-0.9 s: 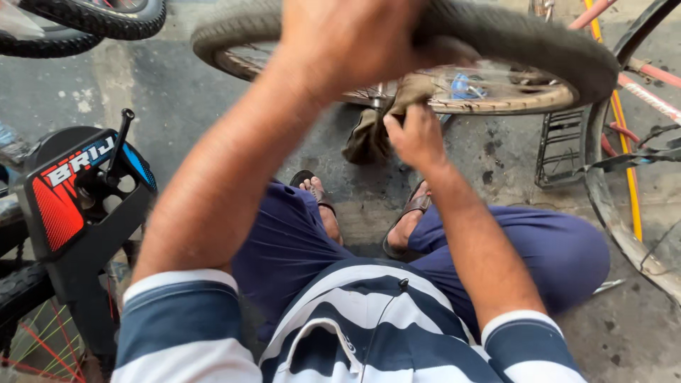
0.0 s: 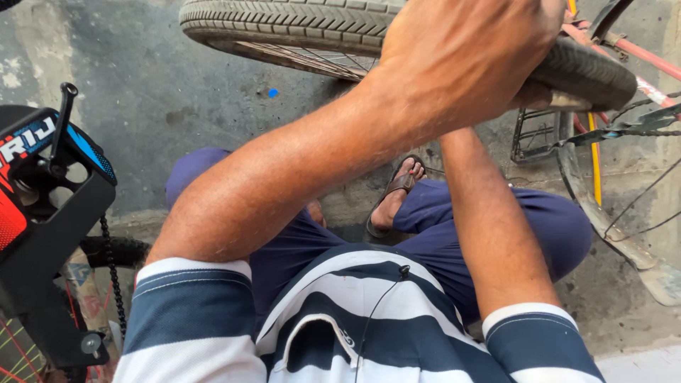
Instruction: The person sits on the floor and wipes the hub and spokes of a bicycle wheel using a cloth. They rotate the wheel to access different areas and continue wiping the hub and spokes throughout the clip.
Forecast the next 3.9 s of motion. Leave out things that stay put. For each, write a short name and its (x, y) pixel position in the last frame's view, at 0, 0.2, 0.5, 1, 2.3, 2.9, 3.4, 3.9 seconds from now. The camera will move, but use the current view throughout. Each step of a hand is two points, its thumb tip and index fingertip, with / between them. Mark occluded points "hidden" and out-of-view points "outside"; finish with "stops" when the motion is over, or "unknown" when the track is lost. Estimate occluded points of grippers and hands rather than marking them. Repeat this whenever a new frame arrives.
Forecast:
left hand: (530, 62)/(523, 13) (543, 64)/(528, 19) (540, 63)/(526, 19) (537, 59)/outside (535, 79)/(514, 17) (542, 65)/outside (532, 41)/(529, 1) (541, 52)/(525, 19)
right hand: (405, 78)/(418, 58) (406, 79)/(419, 61) (408, 78)/(422, 62) (405, 80)/(419, 68) (396, 87)/(409, 83) (396, 77)/(411, 78) (411, 74)/(425, 80) (413, 75)/(428, 85)

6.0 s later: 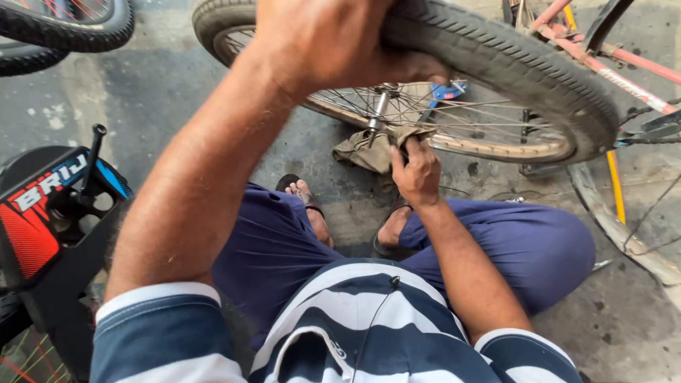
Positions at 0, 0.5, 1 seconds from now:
olive-brown cloth: (375, 149) (383, 161) (376, 143)
right hand: (393, 148)/(401, 138) (401, 159)/(396, 146) (387, 161)/(413, 123)

